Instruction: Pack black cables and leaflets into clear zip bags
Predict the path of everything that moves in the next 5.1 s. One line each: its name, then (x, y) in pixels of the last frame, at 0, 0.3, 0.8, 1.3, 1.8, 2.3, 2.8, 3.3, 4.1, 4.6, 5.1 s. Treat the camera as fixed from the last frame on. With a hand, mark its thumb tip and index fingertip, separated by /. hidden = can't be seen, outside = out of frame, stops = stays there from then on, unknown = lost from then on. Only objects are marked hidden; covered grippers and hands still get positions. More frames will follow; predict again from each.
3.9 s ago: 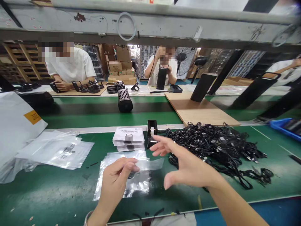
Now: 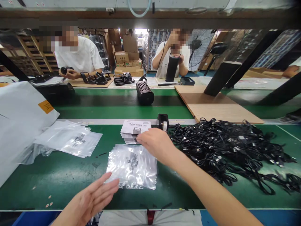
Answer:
white product leaflet: (135, 127) (136, 126) (131, 160) (178, 170) (177, 170) (172, 184) (141, 161) (136, 164) (136, 164) (135, 163) (141, 160)
clear zip bag: (132, 166) (132, 166) (132, 166) (132, 166) (139, 164) (139, 166) (143, 166) (140, 165) (141, 164) (144, 164) (139, 164)
coiled black cable: hidden hidden hidden hidden hidden hidden hidden hidden (163, 162) (144, 165) (142, 166)
left hand: (86, 186)/(108, 176) (131, 171)/(133, 166) (126, 157)/(128, 152) (156, 171)/(153, 173) (152, 167)/(151, 177) (153, 171)/(153, 174) (157, 172)/(156, 177) (154, 167)/(152, 171) (152, 165)/(150, 168) (148, 161)/(146, 161) (125, 149)/(124, 129)
right hand: (140, 136)/(140, 138) (142, 135)/(142, 133) (143, 161)/(142, 145) (190, 175)/(192, 182) (186, 177)/(181, 174) (180, 192)/(177, 191) (156, 169)/(156, 173) (183, 158)/(178, 159) (173, 156)/(172, 154) (152, 161)/(148, 163) (132, 153)/(135, 150)

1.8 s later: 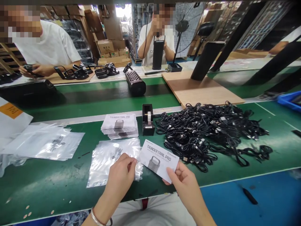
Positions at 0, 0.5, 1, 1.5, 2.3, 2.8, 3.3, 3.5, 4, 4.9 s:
white product leaflet: (159, 161) (155, 175) (123, 157) (118, 160) (118, 160) (117, 160) (116, 157) (121, 165) (126, 154) (129, 153)
clear zip bag: (115, 162) (114, 164) (116, 164) (115, 163) (118, 162) (115, 163) (88, 169) (82, 186) (112, 160) (119, 160)
coiled black cable: hidden hidden hidden hidden (144, 155) (122, 161) (109, 165) (111, 184) (121, 163) (127, 164)
left hand: (135, 161)/(135, 170) (136, 164)/(137, 168) (138, 166)/(138, 170) (136, 161)/(135, 164) (135, 159)/(134, 162) (128, 156)/(127, 156) (91, 149)/(97, 127) (105, 149)/(107, 150) (116, 149)/(117, 143) (121, 149)/(118, 158)
right hand: (167, 166)/(164, 163) (161, 181)/(161, 180) (140, 162)/(140, 166) (167, 147)/(162, 149) (154, 147)/(154, 145) (131, 156)/(128, 159) (87, 156)/(92, 151) (110, 160)/(118, 158) (130, 140)/(128, 143) (146, 123)/(146, 127)

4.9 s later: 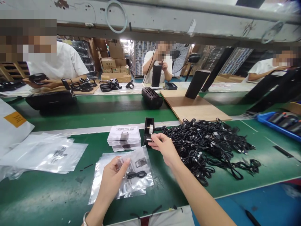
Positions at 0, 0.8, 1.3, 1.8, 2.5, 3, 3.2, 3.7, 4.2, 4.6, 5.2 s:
white product leaflet: (124, 134) (124, 134) (124, 134) (114, 146) (162, 173) (161, 170) (155, 168) (148, 181) (127, 170) (122, 168) (122, 168)
clear zip bag: (118, 179) (118, 179) (118, 179) (118, 179) (118, 179) (130, 172) (130, 173) (132, 173) (145, 173) (138, 172) (139, 172)
coiled black cable: hidden hidden hidden hidden hidden hidden hidden hidden hidden (195, 166) (149, 167)
right hand: (152, 135)/(151, 139) (132, 163)/(140, 172) (126, 143)/(126, 132) (126, 149)/(124, 152) (172, 170)/(172, 176) (171, 169)/(169, 171) (164, 170)/(165, 175) (158, 178)/(158, 188) (150, 168)/(149, 166) (192, 161)/(195, 162) (154, 163)/(155, 165)

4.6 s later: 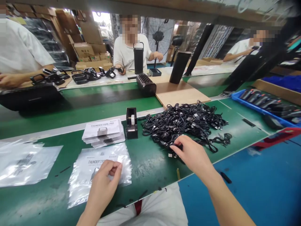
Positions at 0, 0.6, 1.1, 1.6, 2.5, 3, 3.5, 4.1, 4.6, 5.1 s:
white product leaflet: (101, 166) (101, 166) (95, 161) (105, 180) (119, 159) (117, 160) (115, 157) (113, 155) hidden hidden
clear zip bag: (99, 174) (99, 174) (85, 170) (62, 207) (108, 165) (106, 167) (102, 166) (102, 165) hidden hidden
coiled black cable: (176, 149) (130, 160) (90, 171) (86, 204) (113, 170) (112, 173) (109, 173) (110, 172) hidden hidden
white product leaflet: (102, 129) (102, 129) (102, 129) (102, 129) (102, 129) (102, 129) (102, 129) (102, 129) (102, 129) (88, 147)
left hand: (122, 167)/(121, 169) (116, 165)/(116, 167) (85, 151)/(87, 155) (83, 164)/(91, 153) (100, 152)/(103, 148) (102, 156)/(104, 156) (99, 156)/(101, 157) (104, 159)/(104, 160) unknown
right hand: (173, 146)/(176, 146) (135, 155)/(138, 155) (90, 164)/(95, 163) (75, 170)/(77, 170) (129, 146)/(118, 154) (129, 124)/(130, 128) (133, 134)/(134, 140) (108, 158)/(116, 167) (104, 144)/(104, 133) (102, 146)/(103, 149)

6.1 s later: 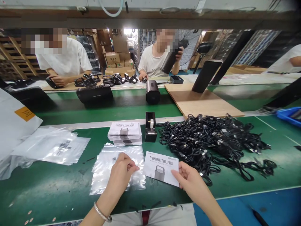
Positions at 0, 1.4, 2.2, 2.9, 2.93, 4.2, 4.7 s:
white product leaflet: (161, 168) (122, 164) (119, 165) (119, 165) (119, 165) (115, 154) (132, 170)
clear zip bag: (118, 168) (122, 172) (122, 171) (117, 172) (117, 172) (75, 174) (105, 190)
coiled black cable: hidden hidden (190, 152) (138, 160) (137, 160) (110, 167) (123, 187)
left hand: (138, 166)/(136, 170) (138, 171)/(138, 175) (140, 166)/(137, 169) (132, 164)/(132, 167) (132, 164)/(132, 167) (101, 149)/(104, 134) (122, 157)/(128, 158)
right hand: (172, 170)/(172, 174) (136, 170)/(135, 173) (190, 149)/(188, 151) (136, 165)/(139, 162) (136, 165)/(138, 162) (112, 154)/(96, 132) (135, 163)/(121, 133)

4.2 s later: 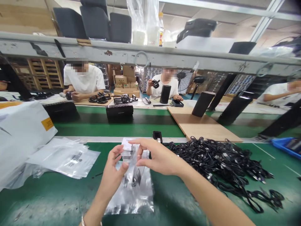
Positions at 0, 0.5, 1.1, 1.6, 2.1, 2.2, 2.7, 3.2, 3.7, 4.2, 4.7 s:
white product leaflet: (133, 166) (145, 186) (142, 175) (141, 176) (139, 178) (139, 177) (140, 171) (139, 176) (137, 176) hidden hidden
clear zip bag: (133, 169) (143, 187) (142, 178) (141, 179) (138, 180) (138, 180) (141, 176) (140, 183) (138, 181) hidden hidden
coiled black cable: (135, 176) (141, 200) (143, 186) (141, 188) (138, 189) (138, 189) (140, 185) (138, 197) (138, 194) hidden hidden
left hand: (127, 160)/(125, 148) (141, 169)/(143, 172) (129, 162)/(132, 160) (140, 168)/(139, 167) (137, 166)/(133, 178) (137, 166)/(131, 178) (140, 167)/(138, 175) (137, 172)/(136, 180) (132, 167)/(131, 162) unknown
right hand: (137, 164)/(127, 144) (158, 172)/(147, 147) (158, 165)/(150, 167) (151, 168)/(149, 163) (160, 145)/(160, 151) (160, 148)/(158, 152) (148, 169)/(149, 179) (142, 176)/(145, 191) (142, 179)/(146, 167) (137, 154)/(135, 146) (139, 147)/(138, 153)

